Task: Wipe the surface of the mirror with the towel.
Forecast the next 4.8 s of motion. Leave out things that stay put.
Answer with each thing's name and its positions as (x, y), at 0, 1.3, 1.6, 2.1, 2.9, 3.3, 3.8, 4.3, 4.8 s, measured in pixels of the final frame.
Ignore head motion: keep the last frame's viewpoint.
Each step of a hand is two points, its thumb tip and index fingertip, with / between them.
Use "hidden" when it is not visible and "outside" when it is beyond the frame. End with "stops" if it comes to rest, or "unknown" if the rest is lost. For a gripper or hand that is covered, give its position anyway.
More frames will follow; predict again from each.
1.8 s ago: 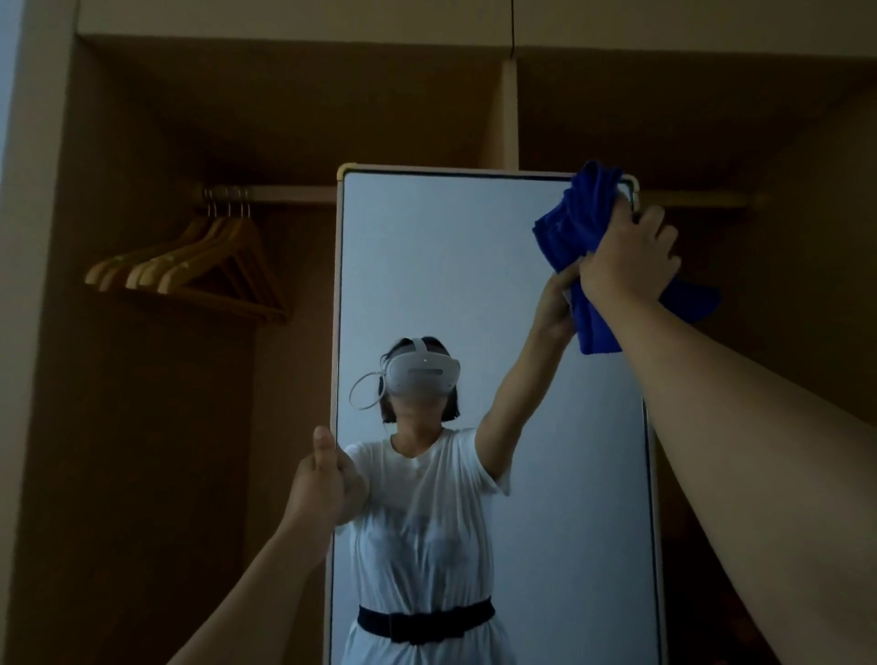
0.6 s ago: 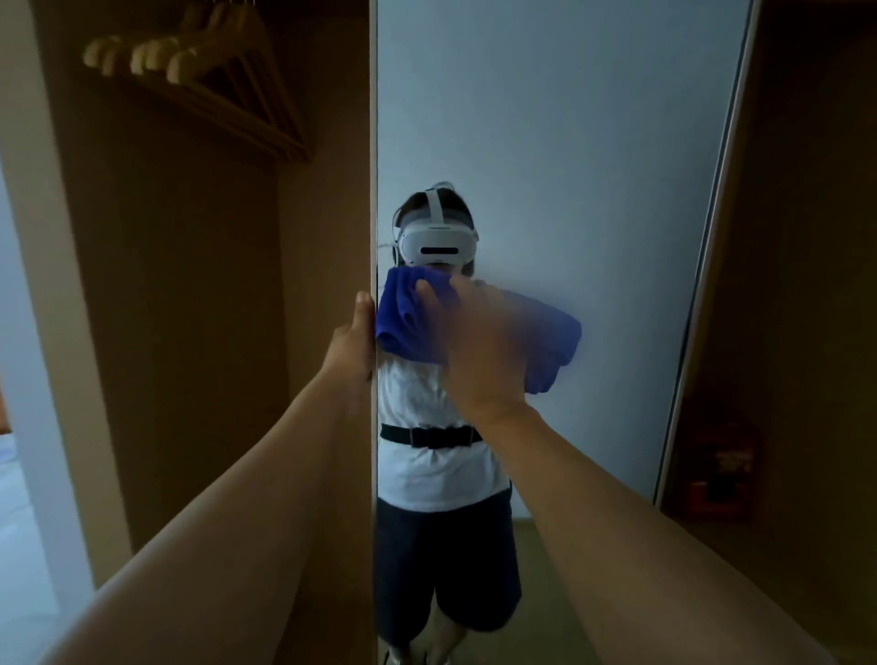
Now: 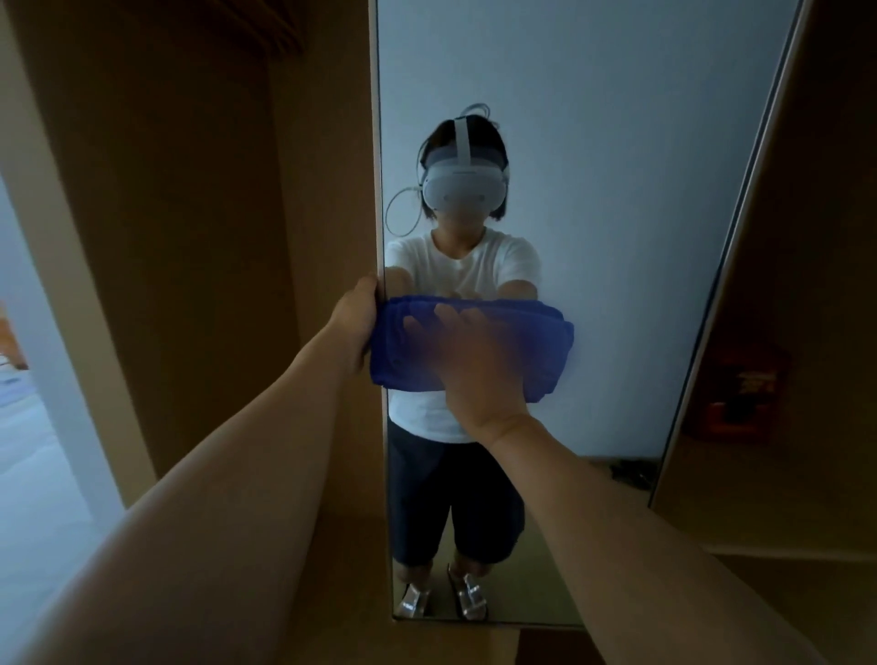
blue towel: (473, 346) (454, 593) (481, 618) (563, 631) (591, 491) (512, 491) (511, 619) (568, 569) (602, 432)
framed full-length mirror: (548, 274) (523, 394) (530, 396) (525, 395) (522, 354) (522, 362) (530, 385) (529, 354) (534, 306)
left hand: (380, 280)/(401, 299) (375, 422)/(395, 443) (369, 423)/(388, 434) (363, 423)/(378, 428) (367, 434)/(381, 442) (368, 432)/(385, 439) (370, 431)/(390, 442) (368, 432)/(382, 441) (367, 432)/(383, 444)
right hand: (455, 334)/(419, 309) (441, 640)/(412, 604) outside/(444, 637) outside/(529, 654) (575, 488)/(547, 461) (488, 490)/(467, 467) (495, 654)/(466, 620) (561, 599)/(524, 558) (590, 441)/(567, 404)

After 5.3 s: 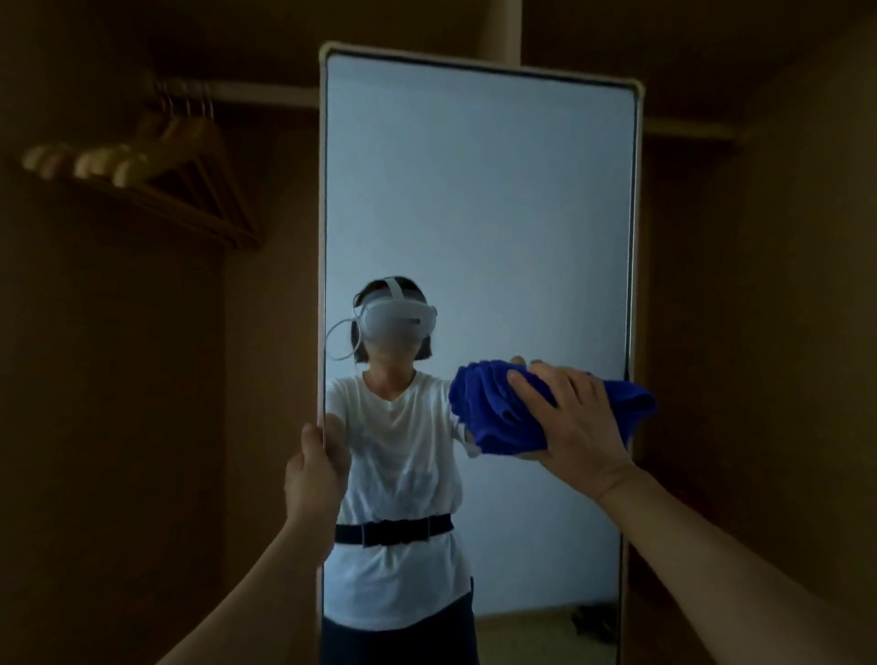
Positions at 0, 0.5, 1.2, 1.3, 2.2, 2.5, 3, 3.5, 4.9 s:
blue towel: (545, 409) (523, 177) (457, 309) (449, 376) outside outside outside outside outside
framed full-length mirror: (477, 411) (481, 403) (477, 400) (478, 414) (488, 531) (492, 538) (482, 536) (480, 518) (473, 448)
left hand: (309, 425)/(334, 444) (310, 421)/(339, 463) (303, 413)/(338, 446) (311, 418)/(333, 438) (309, 550)/(340, 565) (305, 555)/(320, 557) (297, 560)/(312, 560) (306, 572)/(335, 589) (307, 604)/(331, 613)
right hand: (515, 431)/(516, 371) (507, 174)/(519, 105) (432, 329)/(422, 267) (427, 398)/(410, 344) outside outside outside outside (640, 647)/(644, 611)

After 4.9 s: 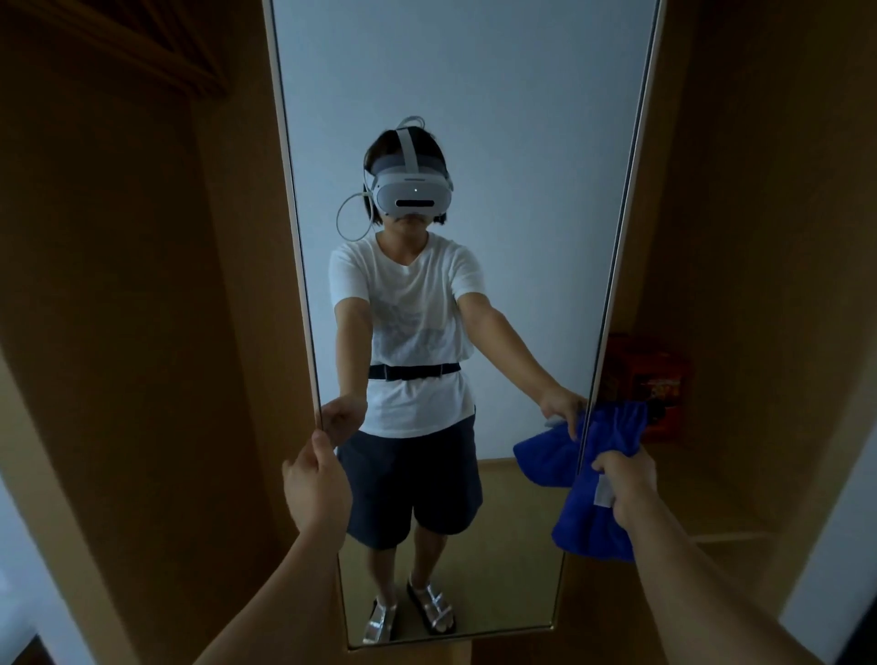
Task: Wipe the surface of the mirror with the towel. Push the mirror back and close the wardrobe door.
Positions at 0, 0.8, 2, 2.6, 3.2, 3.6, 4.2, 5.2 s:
blue towel: (600, 487) (610, 501) (604, 582) (579, 611) (497, 620) (487, 584) (472, 538) (469, 544)
framed full-length mirror: (459, 308) (470, 312) (480, 330) (486, 338) (463, 348) (456, 336) (443, 307) (437, 307)
left hand: (310, 433)/(333, 441) (323, 425)/(325, 430) (495, 540)/(498, 527) (521, 558)/(517, 529) (435, 549)/(442, 542) (433, 521)/(440, 517) (426, 459)/(438, 460) (411, 455)/(415, 453)
right hand: (594, 467)/(604, 443) (599, 481)/(612, 459) (594, 560)/(605, 541) (545, 571)/(556, 549) (460, 559)/(485, 547) (459, 521)/(483, 519) (453, 489)/(475, 487) (447, 501)/(462, 460)

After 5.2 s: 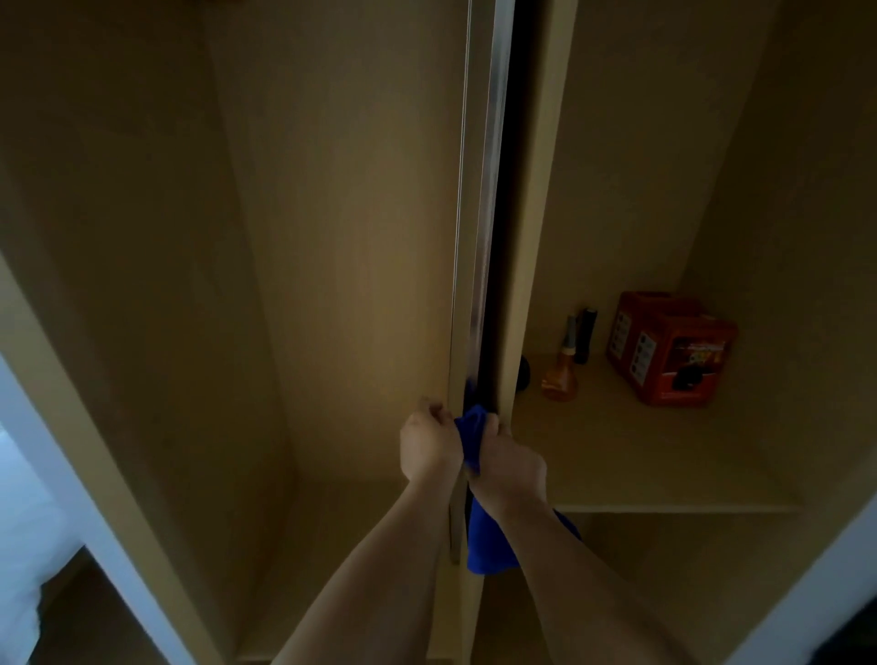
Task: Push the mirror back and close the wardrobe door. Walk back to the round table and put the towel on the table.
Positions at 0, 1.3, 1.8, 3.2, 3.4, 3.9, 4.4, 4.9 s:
blue towel: (491, 500) outside outside outside outside outside outside hidden
framed full-length mirror: (473, 254) (420, 464) hidden hidden hidden hidden hidden hidden
left hand: (436, 409)/(439, 407) outside outside outside outside outside outside unknown
right hand: (470, 457)/(488, 417) outside outside outside outside outside outside unknown

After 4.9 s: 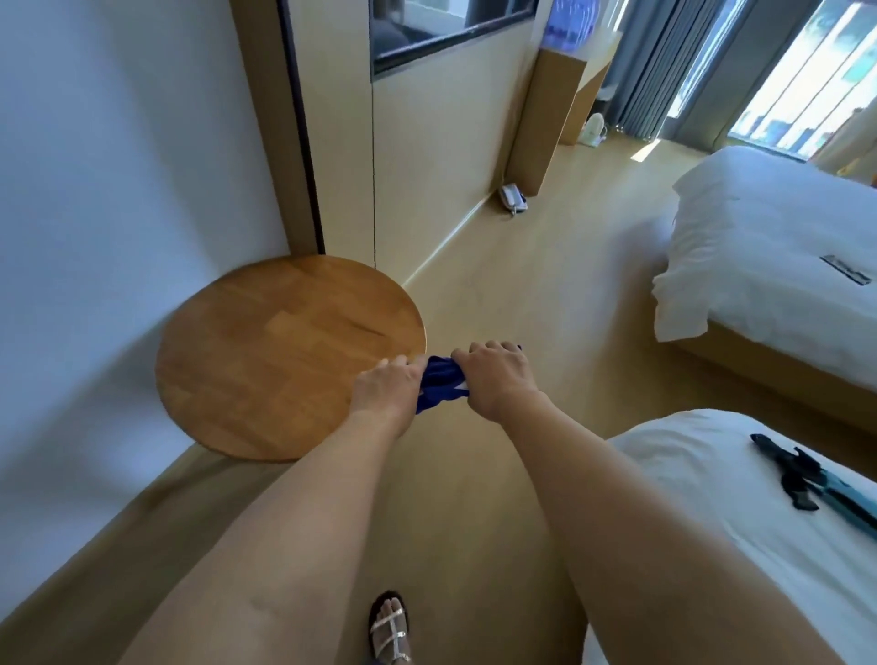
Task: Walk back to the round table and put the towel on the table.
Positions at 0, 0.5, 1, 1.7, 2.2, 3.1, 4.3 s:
blue towel: (441, 381) (391, 301) (393, 265) (336, 292) (317, 325) (320, 321) (317, 329)
left hand: (416, 383)/(421, 353) (367, 306)/(366, 284) (387, 275)/(369, 261) (328, 303)/(314, 289) (304, 335)/(269, 334) (302, 333)/(287, 331) (270, 329)/(257, 330)
right hand: (473, 377)/(458, 358) (413, 289)/(402, 283) (406, 252)/(387, 250) (349, 282)/(330, 283) (336, 320)/(319, 315) (335, 313)/(334, 312) (312, 304)/(309, 301)

